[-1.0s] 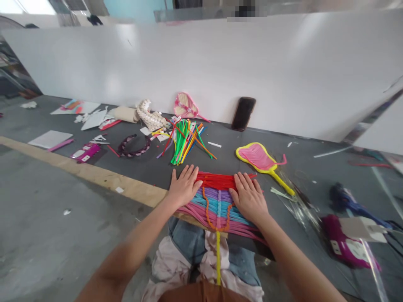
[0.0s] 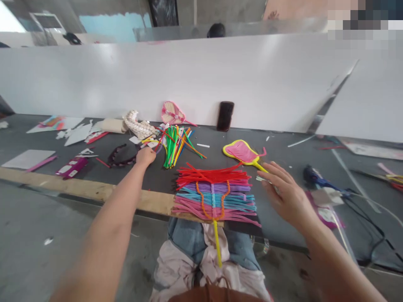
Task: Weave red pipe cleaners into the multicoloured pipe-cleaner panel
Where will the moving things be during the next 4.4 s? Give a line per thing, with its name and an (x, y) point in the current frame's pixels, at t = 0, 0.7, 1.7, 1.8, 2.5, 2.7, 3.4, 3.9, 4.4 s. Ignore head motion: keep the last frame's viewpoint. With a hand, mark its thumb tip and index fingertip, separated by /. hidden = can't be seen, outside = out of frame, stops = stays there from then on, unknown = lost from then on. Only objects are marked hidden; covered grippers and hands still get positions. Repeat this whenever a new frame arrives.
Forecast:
red pipe cleaner: (160, 140) (210, 142) (240, 180) (250, 185) (257, 178) (260, 180) (256, 186) (251, 184) (241, 185)
left hand: (159, 146)/(156, 145) (201, 175)/(198, 176) (210, 186)/(212, 187) stops
right hand: (264, 182)/(256, 174) (217, 161)/(213, 148) (236, 180)/(231, 181) (232, 181)/(230, 182) (229, 181)/(227, 184) (227, 182)/(226, 185) (224, 184)/(226, 187) stops

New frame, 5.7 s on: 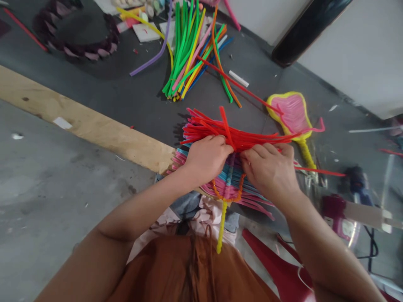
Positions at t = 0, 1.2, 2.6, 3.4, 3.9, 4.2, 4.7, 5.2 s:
red pipe cleaner: (295, 168) (283, 168) (286, 170) (260, 159) (241, 150) (244, 152) (242, 153) (239, 150)
left hand: (227, 153)/(228, 154) (227, 153)/(228, 152) (226, 150)/(225, 151) (214, 127)/(209, 129) (217, 145)/(209, 125) (209, 146)/(204, 120) (220, 158)/(228, 146) (216, 156)/(229, 151)
right hand: (244, 156)/(245, 160) (247, 156)/(246, 158) (250, 157)/(247, 158) (246, 157)/(236, 157) (248, 155)/(242, 155) (297, 161)/(282, 155) (278, 169)/(272, 168) (257, 159)/(253, 149)

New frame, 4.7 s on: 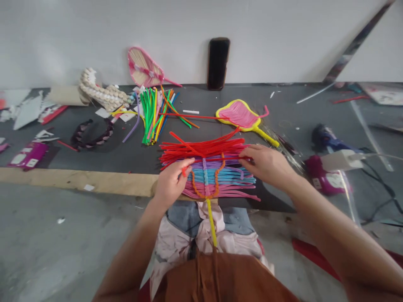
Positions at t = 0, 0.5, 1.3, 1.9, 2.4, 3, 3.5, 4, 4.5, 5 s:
red pipe cleaner: (207, 159) (203, 157) (207, 157) (205, 149) (206, 144) (206, 143) (204, 144) (203, 147) (203, 144) (204, 142)
left hand: (189, 168)/(192, 159) (188, 169)/(198, 162) (199, 159)/(198, 159) (200, 158)/(200, 158) (200, 155)/(200, 155) (200, 155)/(201, 155) (200, 152)/(198, 156) (199, 153)/(197, 157) (199, 153)/(198, 156) (202, 152)/(200, 156)
right hand: (242, 158)/(240, 159) (220, 158)/(215, 153) (211, 156)/(208, 157) (211, 155)/(210, 154) (207, 154)/(210, 156) (207, 153)/(210, 157) (209, 153)/(210, 156) (209, 153)/(209, 155) stops

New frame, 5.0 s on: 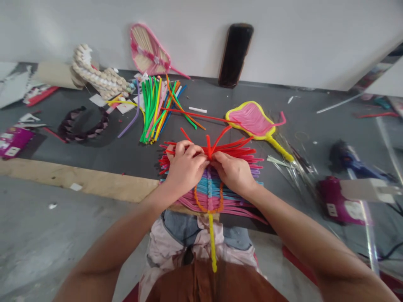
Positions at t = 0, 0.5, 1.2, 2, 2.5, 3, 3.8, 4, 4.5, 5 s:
red pipe cleaner: (211, 149) (210, 148) (211, 162) stops
yellow and pink pipe-cleaner fan: (254, 123) (254, 123) (254, 123) (264, 109) (266, 112) stops
left hand: (207, 161)/(205, 163) (207, 155)/(204, 161) (199, 154)/(198, 162) (198, 156)/(197, 161) (171, 165)/(168, 151) (209, 180)/(211, 167) (211, 187)/(206, 167) (212, 188)/(210, 166) (214, 193)/(211, 169) (214, 194)/(211, 168)
right hand: (212, 161)/(211, 161) (216, 154)/(209, 148) (225, 160)/(225, 165) (251, 122)/(248, 124) (247, 167)/(236, 168) (228, 172)/(209, 160) (224, 176)/(214, 167) (224, 175)/(213, 167) (231, 173)/(217, 163) (207, 189)/(208, 160)

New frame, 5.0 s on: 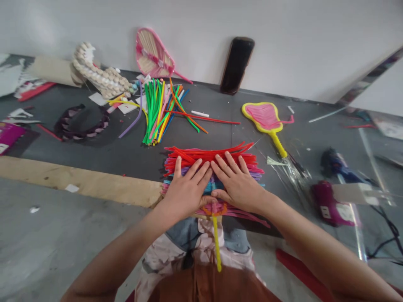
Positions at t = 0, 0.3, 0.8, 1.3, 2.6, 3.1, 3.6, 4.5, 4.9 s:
red pipe cleaner: (204, 117) (204, 117) (204, 117) (204, 117) (204, 117) (187, 114) (203, 92) (265, 171) (266, 171)
left hand: (217, 196)/(214, 170) (211, 191)/(206, 166) (220, 185)/(215, 159) (215, 186)/(206, 157) (147, 174)/(140, 150) (142, 168)/(140, 155) (144, 168)/(138, 153) (206, 170)/(214, 167) (208, 170)/(211, 169)
right hand: (210, 192)/(210, 163) (209, 192)/(211, 163) (209, 189)/(212, 162) (224, 178)/(217, 156) (204, 113)/(196, 106) (188, 119)/(187, 118) (206, 98)/(201, 94) (237, 172)/(228, 172) (238, 172)/(229, 173)

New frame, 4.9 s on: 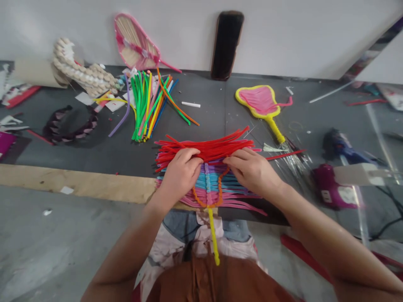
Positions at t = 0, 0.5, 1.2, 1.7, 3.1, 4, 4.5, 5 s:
red pipe cleaner: (261, 159) (276, 167) (269, 171) (266, 168) (267, 170) (265, 177) (258, 172) (259, 173)
right hand: (231, 163)/(223, 164) (228, 163)/(223, 164) (222, 163)/(219, 166) (223, 164)/(219, 167) (222, 165)/(216, 168) (218, 162)/(214, 166) (220, 161)/(217, 161) (218, 163)/(216, 165)

